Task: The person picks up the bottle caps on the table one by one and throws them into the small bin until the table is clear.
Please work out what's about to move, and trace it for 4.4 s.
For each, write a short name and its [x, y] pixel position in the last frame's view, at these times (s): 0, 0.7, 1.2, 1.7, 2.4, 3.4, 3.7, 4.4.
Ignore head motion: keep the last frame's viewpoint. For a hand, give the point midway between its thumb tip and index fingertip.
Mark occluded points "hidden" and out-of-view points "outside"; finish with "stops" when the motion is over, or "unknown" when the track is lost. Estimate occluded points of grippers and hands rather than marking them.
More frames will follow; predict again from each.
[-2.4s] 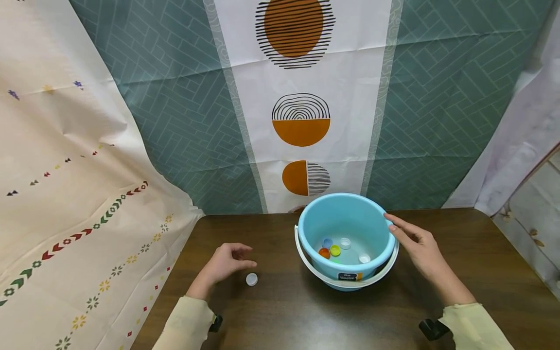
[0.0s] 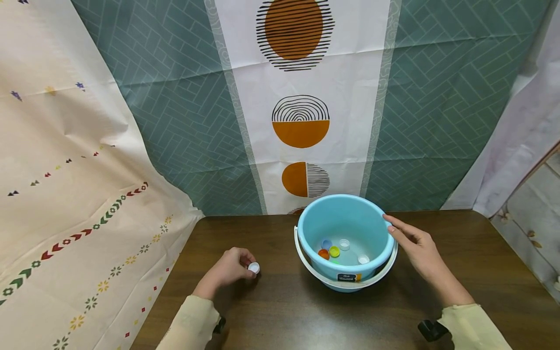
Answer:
white bottle cap: [254, 268] [254, 243] [257, 233] [260, 223] [264, 216] [283, 205] [291, 205] [312, 204]
left hand: [252, 271] [253, 245] [256, 236] [259, 225] [264, 217] [283, 208] [290, 207] [312, 206]

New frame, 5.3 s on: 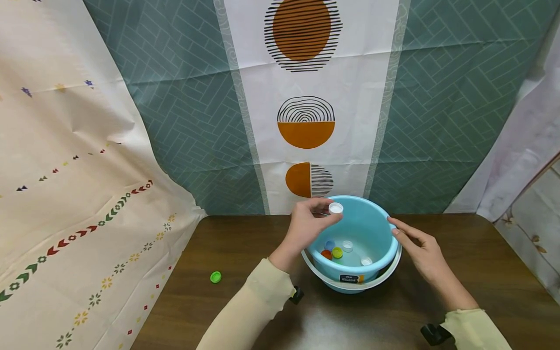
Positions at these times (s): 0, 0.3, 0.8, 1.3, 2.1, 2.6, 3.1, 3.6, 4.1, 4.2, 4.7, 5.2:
white bottle cap: [335, 208] [339, 209] [353, 258] stops
green bottle cap: [215, 277] [215, 277] [215, 277] [215, 277] [215, 277] [215, 277] [215, 277] [215, 277] [215, 277] [215, 277] [223, 271] [231, 265]
left hand: [336, 211] [339, 210] [338, 210] [326, 206] [276, 210] [251, 224] [229, 242] [217, 260] [225, 267] [227, 268] [228, 268] [222, 267]

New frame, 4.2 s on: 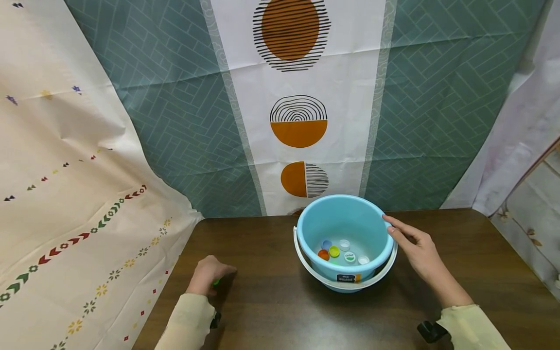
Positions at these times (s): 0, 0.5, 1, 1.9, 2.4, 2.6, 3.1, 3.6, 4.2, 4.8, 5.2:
green bottle cap: [214, 281] [221, 274] [227, 267] [232, 250] [240, 237] [242, 232] [247, 221] [257, 213] [274, 208] [290, 201] [301, 198]
left hand: [224, 271] [225, 271] [219, 269] [228, 255] [239, 239] [241, 233] [246, 222] [257, 215] [274, 209] [290, 203] [302, 200]

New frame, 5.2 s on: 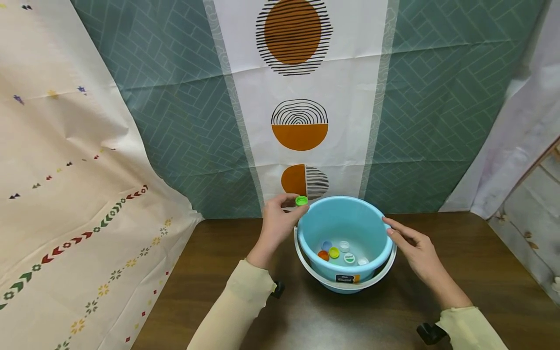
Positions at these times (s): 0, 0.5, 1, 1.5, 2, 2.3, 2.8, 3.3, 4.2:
green bottle cap: [301, 200] [318, 202] [325, 205] [327, 204] [339, 257] stops
left hand: [302, 202] [318, 203] [327, 205] [328, 206] [328, 205] [326, 205] [314, 206] [285, 209] [227, 224]

